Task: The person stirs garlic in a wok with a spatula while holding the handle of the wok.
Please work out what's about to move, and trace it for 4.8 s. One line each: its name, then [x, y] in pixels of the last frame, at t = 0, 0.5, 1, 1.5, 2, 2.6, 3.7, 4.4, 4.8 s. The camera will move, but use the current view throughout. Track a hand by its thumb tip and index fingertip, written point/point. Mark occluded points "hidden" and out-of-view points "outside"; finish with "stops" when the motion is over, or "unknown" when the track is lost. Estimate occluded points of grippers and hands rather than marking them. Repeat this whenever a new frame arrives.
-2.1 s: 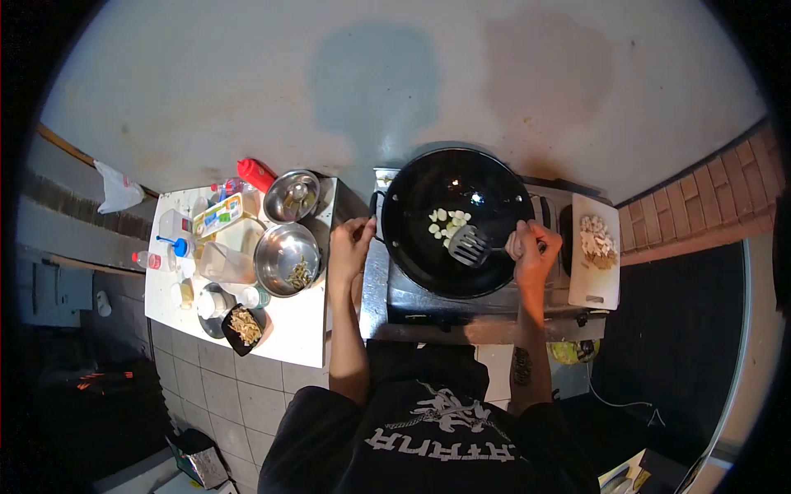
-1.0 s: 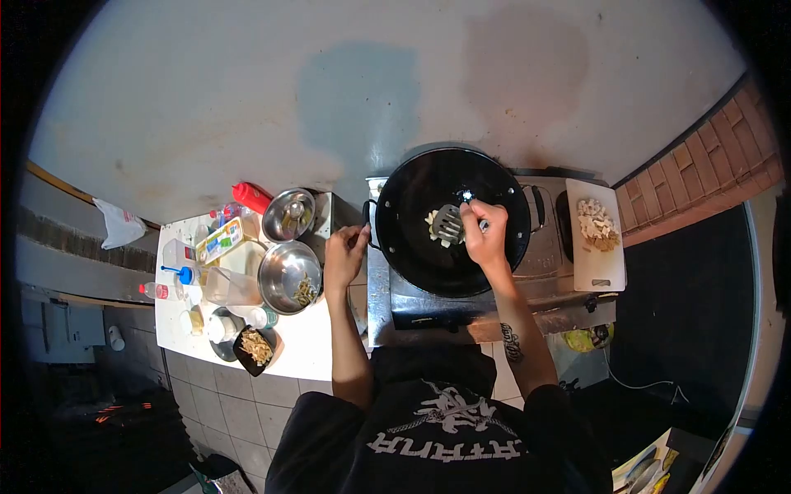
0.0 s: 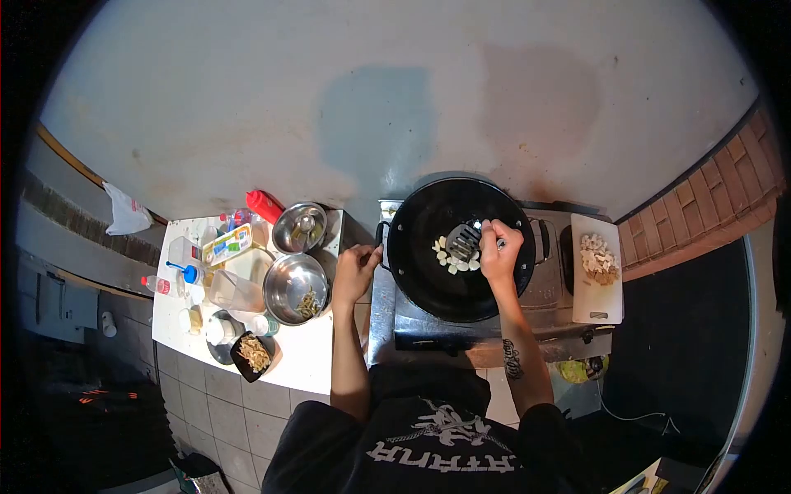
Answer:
slotted spatula: [467, 242] [469, 242] [496, 261] [464, 254] [497, 256] [461, 249] [460, 252] [498, 258] [457, 256]
garlic pieces: [454, 257] [454, 256] [456, 255] [441, 251] [452, 254] [439, 257] [442, 257] [451, 254] [438, 246]
right hand: [484, 221]/[491, 239] [490, 222]/[497, 240] [503, 217]/[515, 234] [470, 257]/[485, 271] [522, 254]/[529, 275] [472, 240]/[483, 259] [483, 228]/[489, 250] [515, 220]/[527, 241] [490, 223]/[497, 245]

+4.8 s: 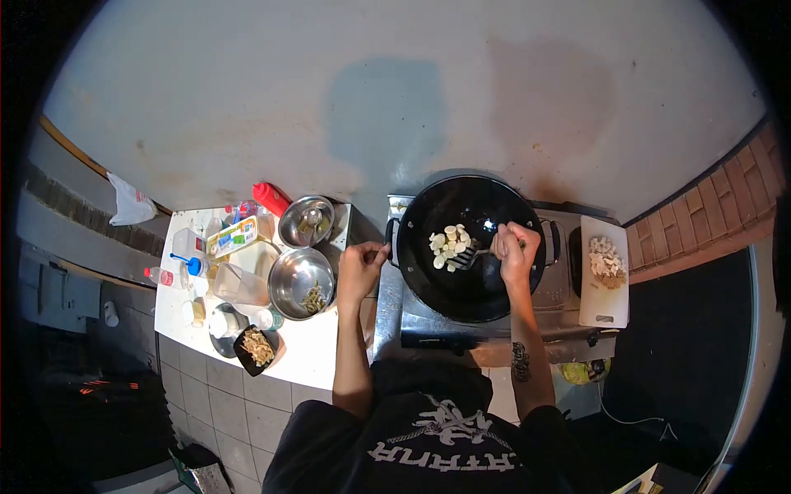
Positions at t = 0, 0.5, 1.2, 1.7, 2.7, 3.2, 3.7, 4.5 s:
slotted spatula: [468, 256] [465, 245] [472, 256] [482, 255] [471, 248] [496, 247] [502, 251] [474, 268]
right hand: [503, 224]/[509, 246] [461, 273]/[479, 285] [521, 235]/[523, 260] [522, 235]/[525, 261] [487, 270]/[503, 283] [502, 269]/[515, 285] [526, 262]/[531, 281] [522, 256]/[521, 280]

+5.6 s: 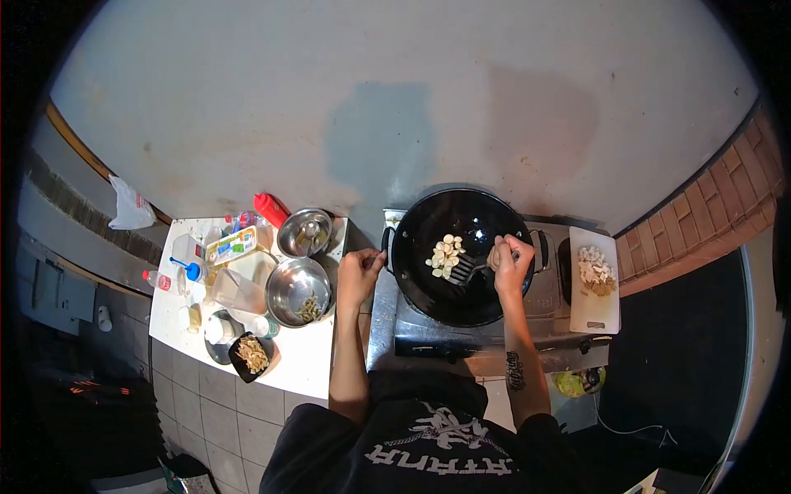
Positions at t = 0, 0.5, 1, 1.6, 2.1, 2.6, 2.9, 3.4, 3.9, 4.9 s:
slotted spatula: [466, 269] [460, 260] [485, 244] [461, 265] [464, 259] [467, 262] [513, 257] [468, 260] [460, 271] [460, 261]
right hand: [497, 234]/[504, 257] [464, 258]/[479, 274] [496, 242]/[507, 264] [503, 256]/[506, 278] [514, 244]/[516, 268] [499, 245]/[506, 266] [515, 236]/[530, 252] [486, 254]/[500, 276] [523, 248]/[526, 276] [505, 247]/[508, 271]

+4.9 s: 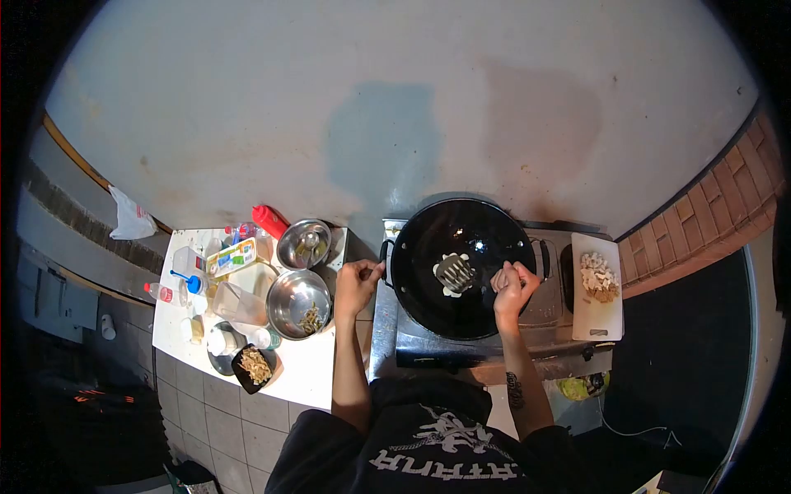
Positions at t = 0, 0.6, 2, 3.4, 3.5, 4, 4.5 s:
slotted spatula: [460, 274] [477, 284] [468, 281] [469, 283] [469, 283] [469, 282] [474, 275]
right hand: [506, 259]/[509, 283] [521, 256]/[527, 282] [508, 266]/[515, 284] unknown

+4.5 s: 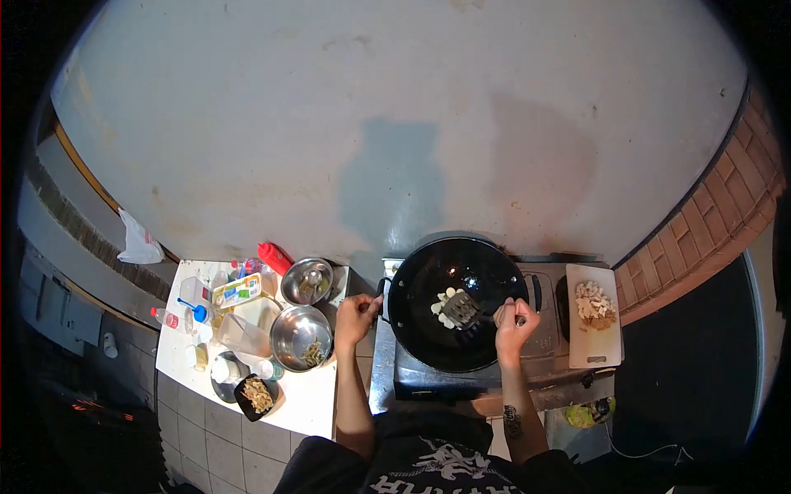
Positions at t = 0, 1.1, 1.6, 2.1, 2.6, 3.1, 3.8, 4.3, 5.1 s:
slotted spatula: [466, 310] [491, 312] [458, 307] [467, 321] [475, 322] [478, 327] [464, 315] [466, 307] [476, 325]
right hand: [508, 294]/[510, 319] [508, 280]/[519, 300] [472, 307]/[488, 325] [481, 325]/[494, 342] [494, 333]/[500, 346] [513, 318]/[519, 338] [500, 296]/[508, 318] [493, 280]/[499, 300] [504, 309]/[516, 327]

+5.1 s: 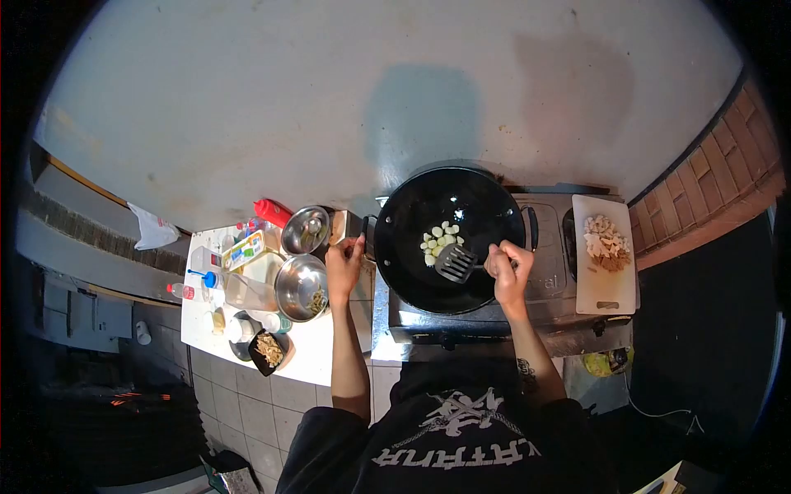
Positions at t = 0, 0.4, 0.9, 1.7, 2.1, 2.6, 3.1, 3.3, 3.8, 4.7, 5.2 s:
slotted spatula: [460, 263] [456, 263] [458, 264] [451, 254] [449, 254] [442, 246] [441, 243] [441, 243] [483, 239] [427, 244] [438, 251]
right hand: [491, 244]/[506, 265] [494, 239]/[506, 264] [492, 228]/[500, 252] [471, 225]/[482, 243] [472, 228]/[478, 247] [483, 224]/[491, 250] [474, 225]/[479, 245] [478, 219]/[484, 242] [502, 200]/[514, 224] [478, 211]/[487, 238] [484, 234]/[493, 258]

